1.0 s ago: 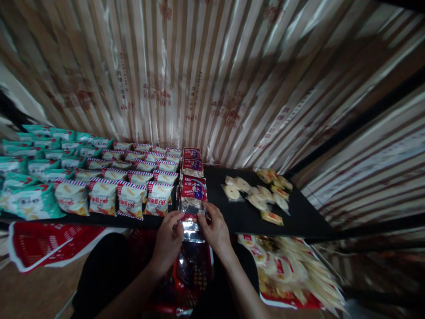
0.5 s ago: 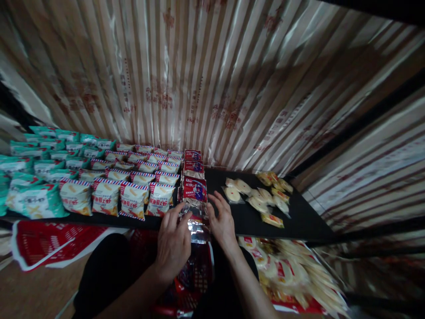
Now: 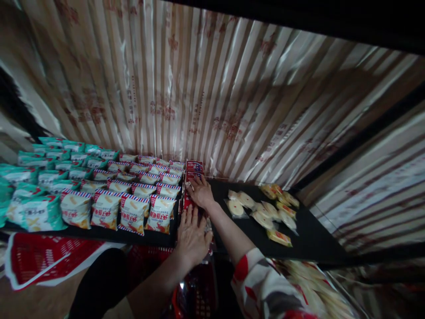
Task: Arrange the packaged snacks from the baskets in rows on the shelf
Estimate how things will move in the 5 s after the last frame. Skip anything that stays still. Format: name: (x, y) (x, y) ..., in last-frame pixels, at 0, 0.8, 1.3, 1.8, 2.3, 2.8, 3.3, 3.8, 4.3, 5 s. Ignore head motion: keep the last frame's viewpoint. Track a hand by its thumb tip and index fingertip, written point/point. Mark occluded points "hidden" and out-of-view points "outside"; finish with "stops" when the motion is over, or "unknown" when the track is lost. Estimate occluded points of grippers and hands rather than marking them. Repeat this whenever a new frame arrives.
red and silver snack pouch: hidden hidden hidden hidden hidden (162, 300) (160, 303) outside (206, 281) (219, 191)
left hand: (211, 229)/(206, 214) (208, 231)/(205, 216) (208, 230)/(204, 215) (174, 245)/(180, 237) (157, 304)/(159, 309) (159, 313)/(159, 317) (153, 274)/(156, 273) outside outside/(197, 318) (205, 228)/(205, 206)
right hand: (188, 186)/(190, 180) (185, 190)/(189, 182) (186, 186)/(190, 179) (233, 221)/(233, 212) (173, 301)/(168, 299) (158, 298)/(158, 298) (176, 290)/(173, 292) (198, 305)/(196, 306) (231, 308)/(226, 270) (226, 198)/(228, 190)

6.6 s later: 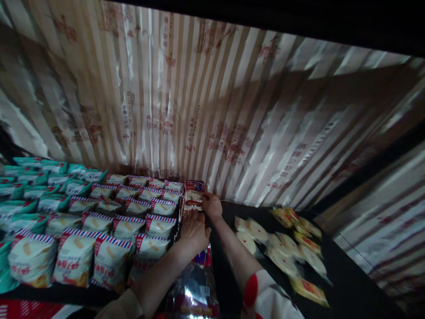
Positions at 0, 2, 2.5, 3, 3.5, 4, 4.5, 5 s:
left hand: (208, 228)/(204, 215) outside unknown
right hand: (206, 199)/(203, 195) outside unknown

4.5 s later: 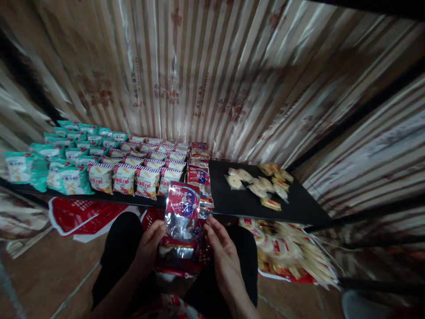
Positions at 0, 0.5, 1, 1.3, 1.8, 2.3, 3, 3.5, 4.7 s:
red and silver snack pouch: (181, 219) (212, 199) (211, 160) (204, 155) (201, 154) stops
left hand: (167, 226)/(166, 235) (195, 206)/(197, 202) (208, 182)/(212, 169) (204, 174)/(208, 164) (201, 170)/(206, 163) (203, 168)/(205, 166) (207, 165)/(208, 159) (213, 160)/(207, 154) (210, 160)/(205, 155)
right hand: (210, 229)/(210, 219) (221, 212)/(219, 203) (216, 166)/(219, 162) (210, 160)/(211, 156) (208, 159)/(207, 159) (208, 161)/(207, 161) (214, 159)/(211, 159) (217, 159)/(210, 160) (214, 148)/(207, 149)

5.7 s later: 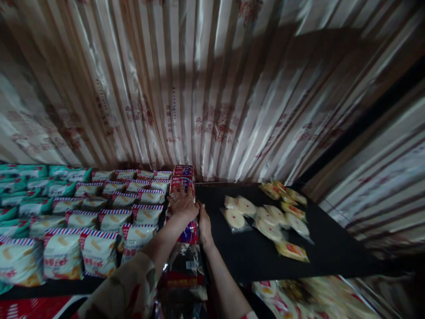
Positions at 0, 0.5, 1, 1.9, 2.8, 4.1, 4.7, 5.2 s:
red and silver snack pouch: (183, 184) (180, 185) (176, 184) (175, 184) (174, 183) (168, 191) stops
left hand: (195, 203)/(189, 188) (193, 202)/(186, 187) (190, 202)/(183, 186) (188, 203)/(181, 187) (187, 201)/(179, 186) outside/(150, 311) unknown
right hand: (203, 203)/(195, 200) (200, 202)/(190, 202) (199, 205)/(192, 200) (193, 214)/(184, 209) unknown

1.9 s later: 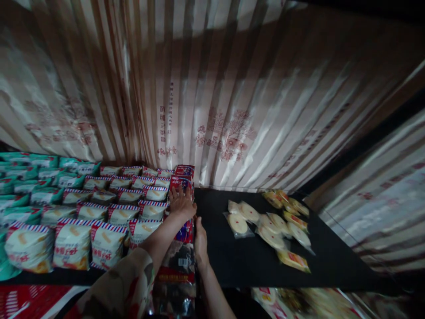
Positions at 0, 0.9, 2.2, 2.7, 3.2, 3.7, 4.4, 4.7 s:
left hand: (194, 204)/(187, 188) (193, 202)/(186, 187) (144, 316)/(157, 306) unknown

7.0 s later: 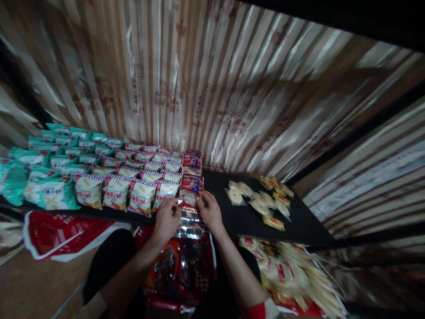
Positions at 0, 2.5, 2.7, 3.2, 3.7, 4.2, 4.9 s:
red and silver snack pouch: hidden (175, 261) (187, 268) (213, 263) (216, 236) (215, 188) (195, 168)
left hand: (176, 209)/(179, 200) (182, 273)/(179, 267) (183, 275)/(182, 271) (207, 267)/(206, 260) (216, 238)/(212, 229) (194, 212)/(196, 199) (189, 190)/(194, 183)
right hand: (198, 198)/(197, 193) (181, 266)/(178, 259) (194, 263)/(191, 254) (242, 239)/(242, 226) (227, 253)/(222, 246) (222, 195)/(219, 195) (203, 171)/(202, 171)

